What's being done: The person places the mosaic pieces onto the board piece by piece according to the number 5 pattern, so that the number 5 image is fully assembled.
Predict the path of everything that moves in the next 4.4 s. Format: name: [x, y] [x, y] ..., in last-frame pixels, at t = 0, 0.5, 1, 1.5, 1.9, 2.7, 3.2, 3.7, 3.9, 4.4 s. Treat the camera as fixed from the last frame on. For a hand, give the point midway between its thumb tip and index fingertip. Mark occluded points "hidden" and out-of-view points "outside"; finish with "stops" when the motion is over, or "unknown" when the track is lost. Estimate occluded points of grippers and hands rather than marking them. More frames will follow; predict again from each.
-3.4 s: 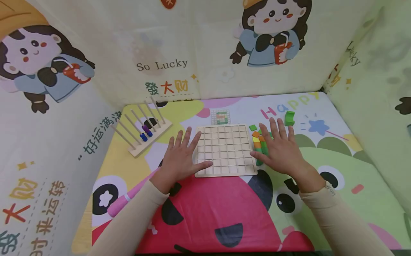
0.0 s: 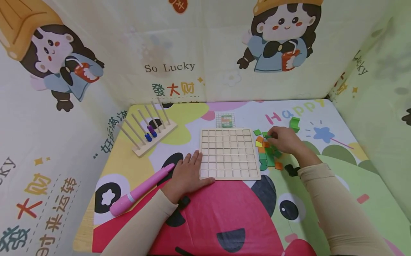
dark green rounded mosaic piece: [268, 137] [252, 139] [233, 137] [219, 138] stops
right hand: [269, 138] [252, 138] [234, 136] [221, 136] [220, 138] [219, 136] [239, 134] [258, 136] [261, 138] [261, 140]

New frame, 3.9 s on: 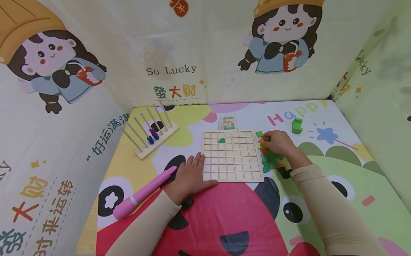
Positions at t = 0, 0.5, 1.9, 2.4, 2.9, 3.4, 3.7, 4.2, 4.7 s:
orange square mosaic piece: [261, 141] [261, 141] [260, 139] [247, 138] [231, 140] [223, 144] [221, 146] stops
right hand: [263, 140] [263, 141] [261, 137] [248, 137] [232, 139] [223, 144] [221, 145] stops

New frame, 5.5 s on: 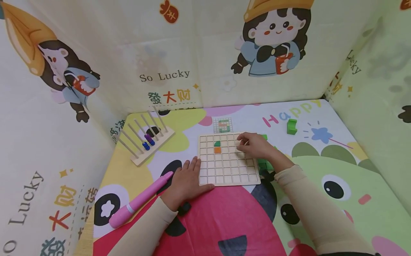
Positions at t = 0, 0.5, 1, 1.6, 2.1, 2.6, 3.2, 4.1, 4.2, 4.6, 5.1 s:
orange square mosaic piece: hidden hidden [263, 147] [264, 147] [263, 148] [247, 148] [225, 152] [216, 156] stops
right hand: [238, 144] [257, 144] [264, 149] [265, 148] [264, 149] [248, 148] [225, 154] [217, 157] stops

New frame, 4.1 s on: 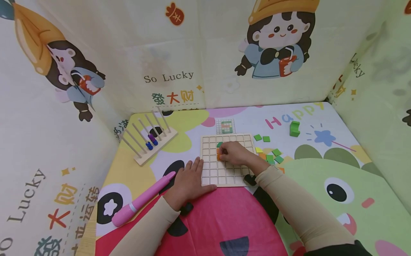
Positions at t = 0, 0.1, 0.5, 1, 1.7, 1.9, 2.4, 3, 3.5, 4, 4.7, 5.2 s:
orange square mosaic piece: [262, 155] [262, 155] [262, 155] [262, 155] [262, 155] [262, 155] [262, 155] [262, 155] [261, 156] [255, 154] [234, 154] [228, 157]
right hand: [220, 158] [220, 158] [220, 158] [220, 157] [244, 151] [253, 151] [264, 155] [264, 157] [263, 157] [258, 154] [236, 155] [229, 157]

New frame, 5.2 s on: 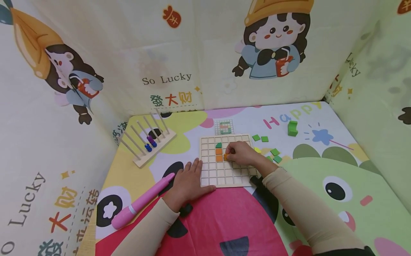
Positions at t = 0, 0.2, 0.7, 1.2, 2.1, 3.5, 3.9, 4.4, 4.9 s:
orange square mosaic piece: hidden hidden hidden hidden hidden [281, 170] [277, 165] [256, 158] [237, 155]
right hand: [227, 157] [227, 157] [226, 158] [226, 158] [261, 158] [281, 172] [277, 167] [256, 160] [237, 156]

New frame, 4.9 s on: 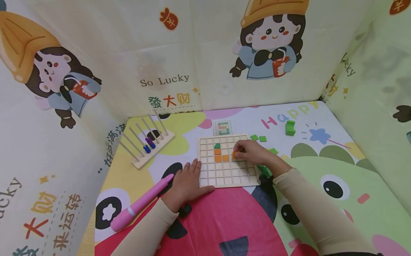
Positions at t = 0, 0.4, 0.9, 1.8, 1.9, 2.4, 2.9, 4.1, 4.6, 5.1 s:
light green square mosaic piece: [263, 139] [263, 139] [263, 139] [263, 139] [263, 139] [262, 139] [263, 139] [241, 140] [226, 143] [223, 146]
right hand: [235, 156] [232, 157] [232, 158] [241, 148] [246, 144] [264, 138] [265, 140] [243, 139] [228, 143] [224, 145]

